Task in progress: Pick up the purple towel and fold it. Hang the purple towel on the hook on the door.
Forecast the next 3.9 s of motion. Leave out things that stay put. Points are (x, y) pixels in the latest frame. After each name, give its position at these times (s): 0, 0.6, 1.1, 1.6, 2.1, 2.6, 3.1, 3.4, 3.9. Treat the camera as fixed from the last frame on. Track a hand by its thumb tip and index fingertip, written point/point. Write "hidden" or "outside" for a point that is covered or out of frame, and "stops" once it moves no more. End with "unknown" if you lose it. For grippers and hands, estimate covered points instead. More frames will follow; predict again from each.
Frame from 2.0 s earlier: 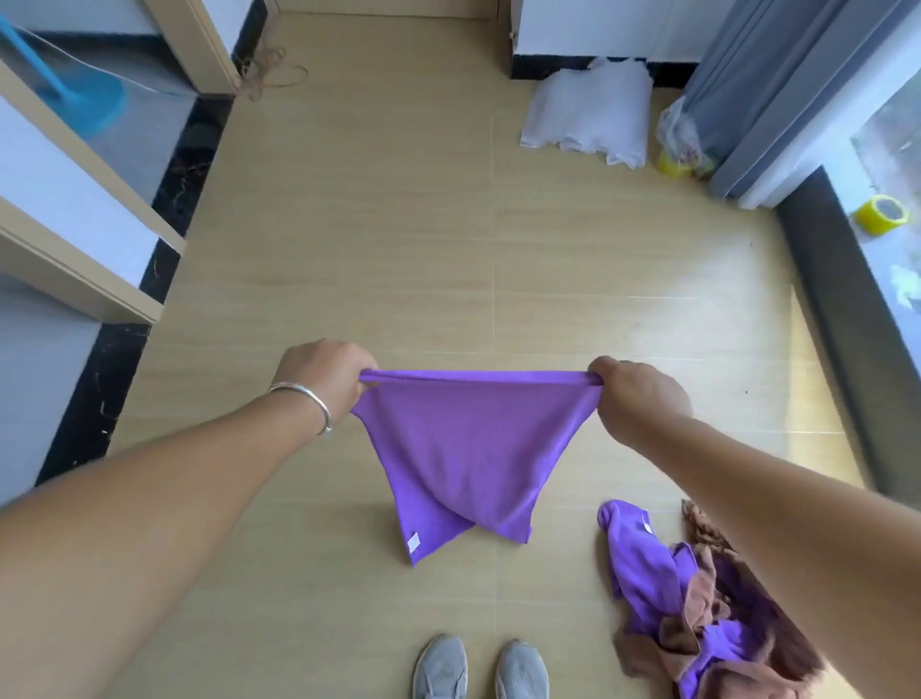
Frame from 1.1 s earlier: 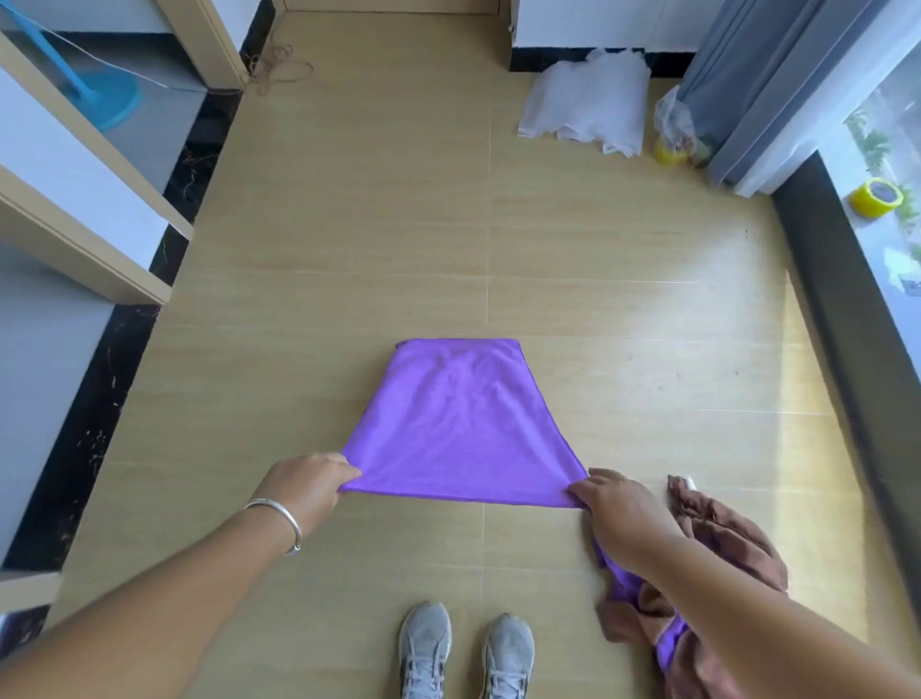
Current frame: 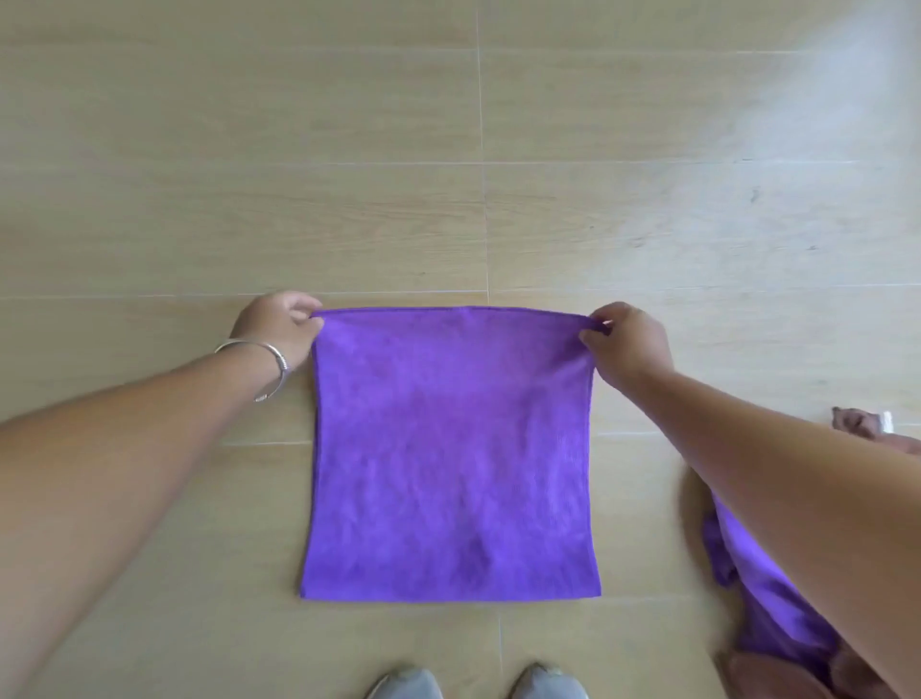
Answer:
left hand: (320, 324)/(323, 311) (402, 605)/(398, 523) (340, 562)/(357, 520) (85, 409)/(150, 413) unknown
right hand: (588, 335)/(587, 324) (525, 606)/(537, 510) (569, 564)/(549, 516) (845, 378)/(742, 354) unknown

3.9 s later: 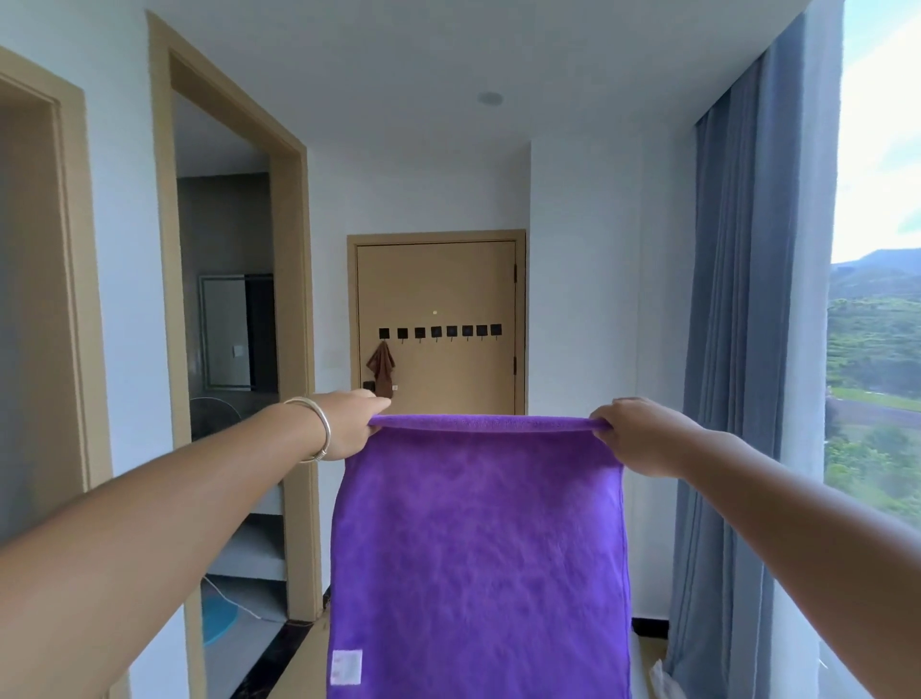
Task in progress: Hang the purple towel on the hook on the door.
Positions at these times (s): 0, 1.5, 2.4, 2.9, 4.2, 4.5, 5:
purple towel: (482, 559) (391, 444) (404, 410) (378, 401) (395, 379) (392, 370) (390, 364)
left hand: (375, 420)/(371, 432) (332, 401)/(332, 409) (359, 384)/(360, 389) (341, 376)/(344, 381) (366, 362)/(372, 359) (370, 355)/(379, 348) (374, 355)/(380, 350)
right hand: (596, 418)/(592, 430) (450, 391)/(451, 399) (446, 373)/(444, 380) (420, 369)/(420, 376) (426, 359)/(425, 365) (424, 352)/(423, 357) (417, 348)/(414, 347)

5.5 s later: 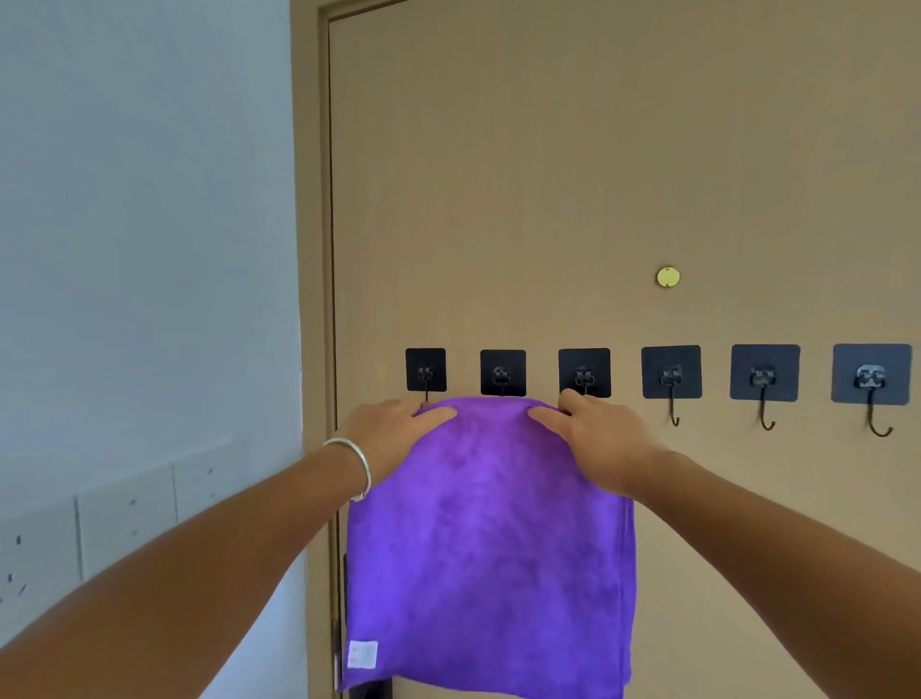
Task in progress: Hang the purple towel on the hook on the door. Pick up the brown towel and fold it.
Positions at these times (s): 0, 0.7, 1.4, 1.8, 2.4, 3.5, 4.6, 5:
purple towel: (492, 548) (487, 522) (476, 541) (476, 541) hidden hidden hidden hidden
left hand: (456, 459)/(431, 434) (477, 492)/(491, 448) (542, 415)/(558, 380) (763, 490)/(776, 419) unknown
right hand: (578, 438)/(531, 402) (522, 495)/(513, 452) (687, 446)/(671, 437) outside unknown

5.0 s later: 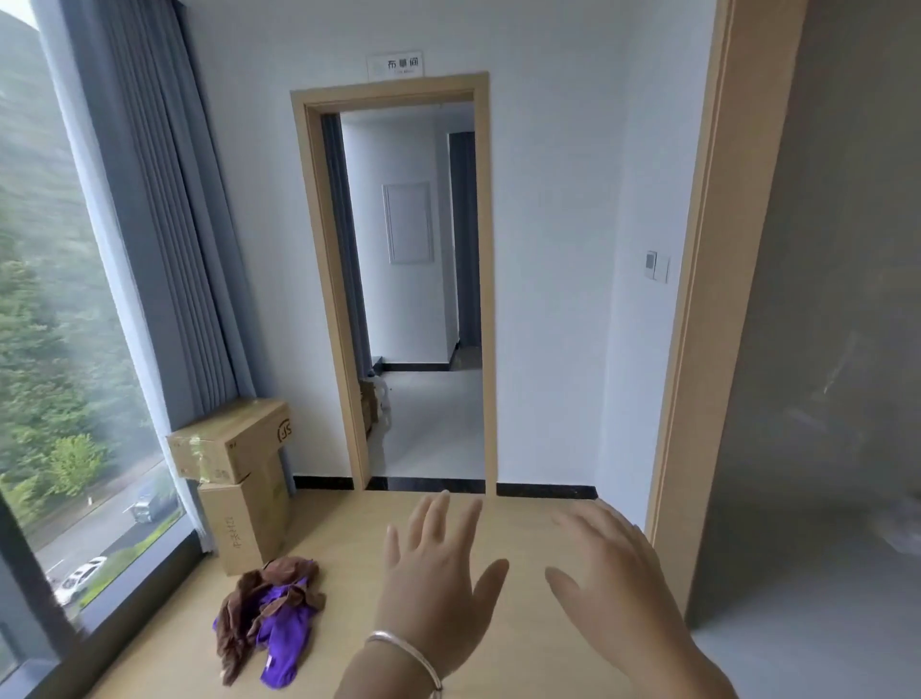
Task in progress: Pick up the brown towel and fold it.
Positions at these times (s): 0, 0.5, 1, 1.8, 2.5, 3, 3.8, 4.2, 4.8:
left hand: (502, 550)/(480, 484) (501, 466)/(483, 424) (473, 426)/(459, 402) (513, 380)/(497, 366) (450, 363)/(435, 354) (399, 374)/(380, 369) (352, 395)/(328, 395) (315, 444)/(291, 449) (281, 540)/(262, 542)
right hand: (546, 559)/(546, 505) (540, 488)/(540, 459) (499, 437)/(501, 421) (538, 390)/(534, 382) (471, 365)/(464, 359) (414, 368)/(406, 365) (359, 386)/(344, 384) (325, 426)/(306, 427) (297, 518)/(284, 521)

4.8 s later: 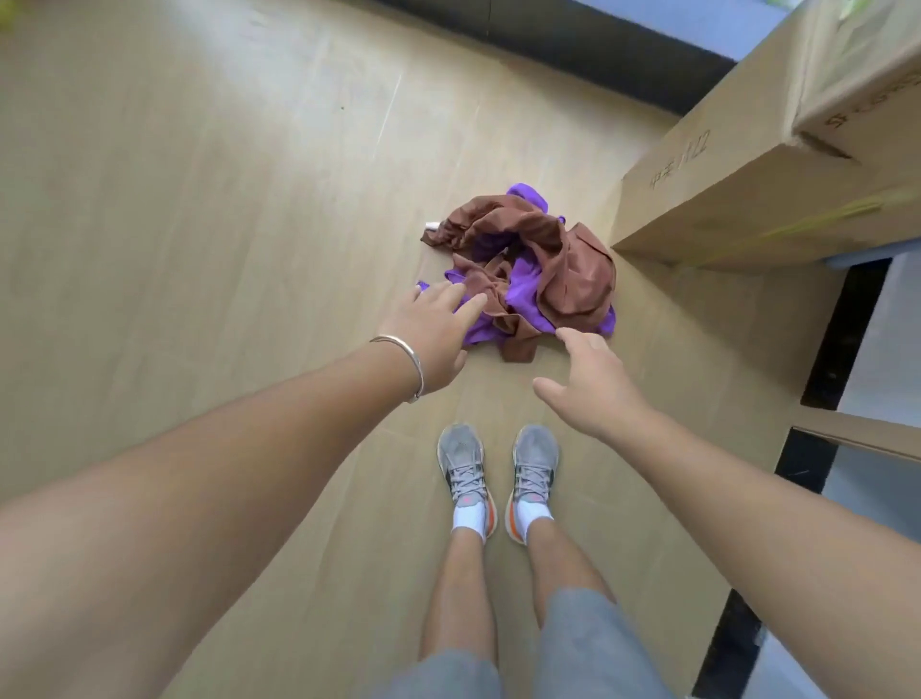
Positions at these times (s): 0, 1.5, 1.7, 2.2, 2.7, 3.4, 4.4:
brown towel: (499, 306) (505, 231) (451, 200) (29, 388) outside (255, 628) (295, 521)
left hand: (464, 342)/(480, 286) (402, 191)/(417, 175) (313, 176)/(326, 157) outside outside outside (358, 584)/(330, 559)
right hand: (536, 380)/(560, 330) (612, 201)/(597, 201) (571, 137)/(558, 144) (80, 188)/(80, 217) (84, 552)/(66, 573) (342, 555)/(341, 566) (369, 495)/(341, 496)

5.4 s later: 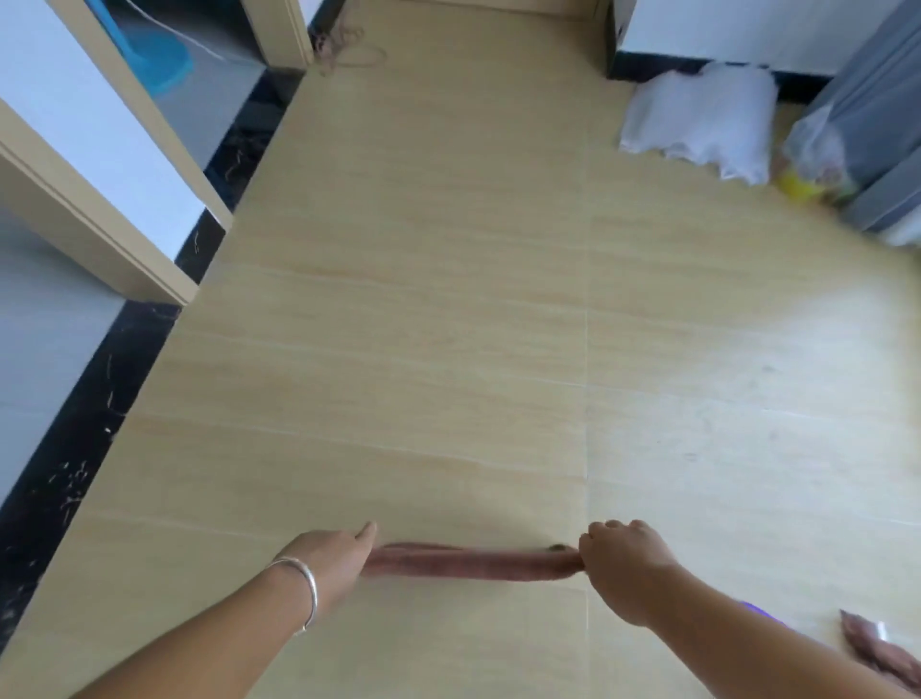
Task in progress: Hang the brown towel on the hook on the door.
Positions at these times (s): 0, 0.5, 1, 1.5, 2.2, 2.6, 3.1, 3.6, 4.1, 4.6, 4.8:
brown towel: (472, 562) (707, 271) hidden hidden hidden hidden hidden hidden hidden hidden hidden
left hand: (334, 565)/(368, 519) (250, 204)/(324, 236) unknown
right hand: (614, 568)/(591, 542) outside unknown

